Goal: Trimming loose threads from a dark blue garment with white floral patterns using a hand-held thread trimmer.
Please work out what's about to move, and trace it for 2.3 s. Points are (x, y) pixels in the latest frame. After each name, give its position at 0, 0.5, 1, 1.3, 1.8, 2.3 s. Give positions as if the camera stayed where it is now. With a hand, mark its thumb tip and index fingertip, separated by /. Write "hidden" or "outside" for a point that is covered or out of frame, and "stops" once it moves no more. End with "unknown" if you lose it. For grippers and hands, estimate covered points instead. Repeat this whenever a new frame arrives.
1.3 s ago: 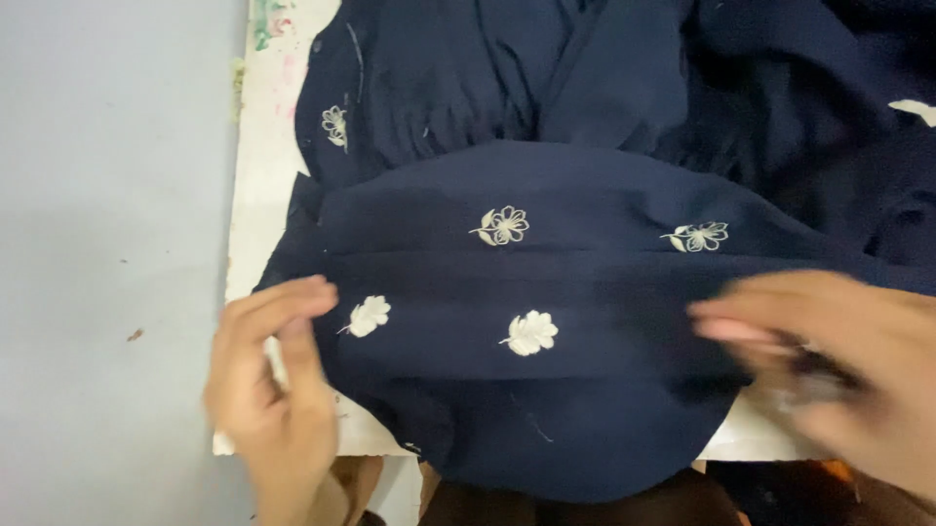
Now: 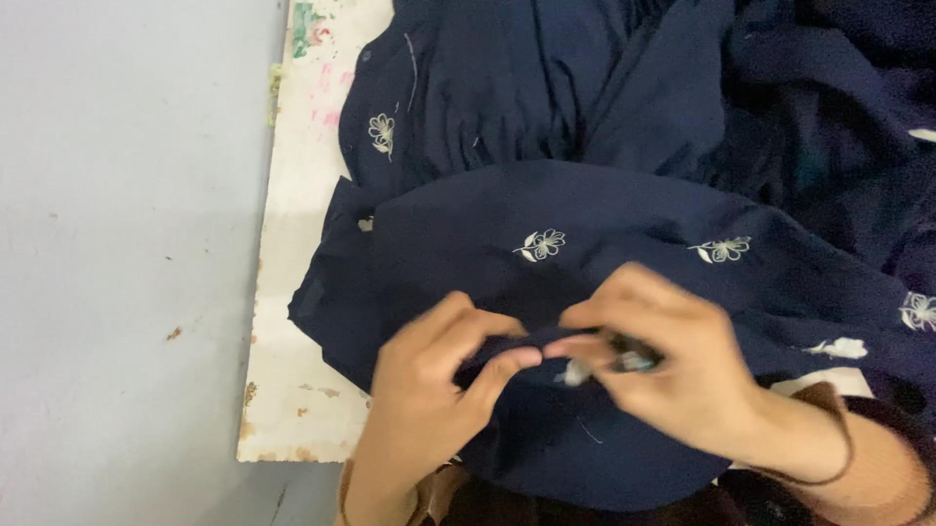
dark blue garment with white flowers: (600, 219) (592, 217) (736, 235) (923, 253) outside (844, 150)
black thread trimmer: (632, 355) (759, 303) (887, 358) outside outside outside
left hand: (524, 348)/(513, 340) (464, 336)/(463, 363) (152, 312)/(120, 326) (266, 142)/(212, 109) outside (735, 374)/(784, 410)
right hand: (561, 350)/(571, 325) (694, 270)/(675, 279) (871, 366)/(841, 282) outside outside outside

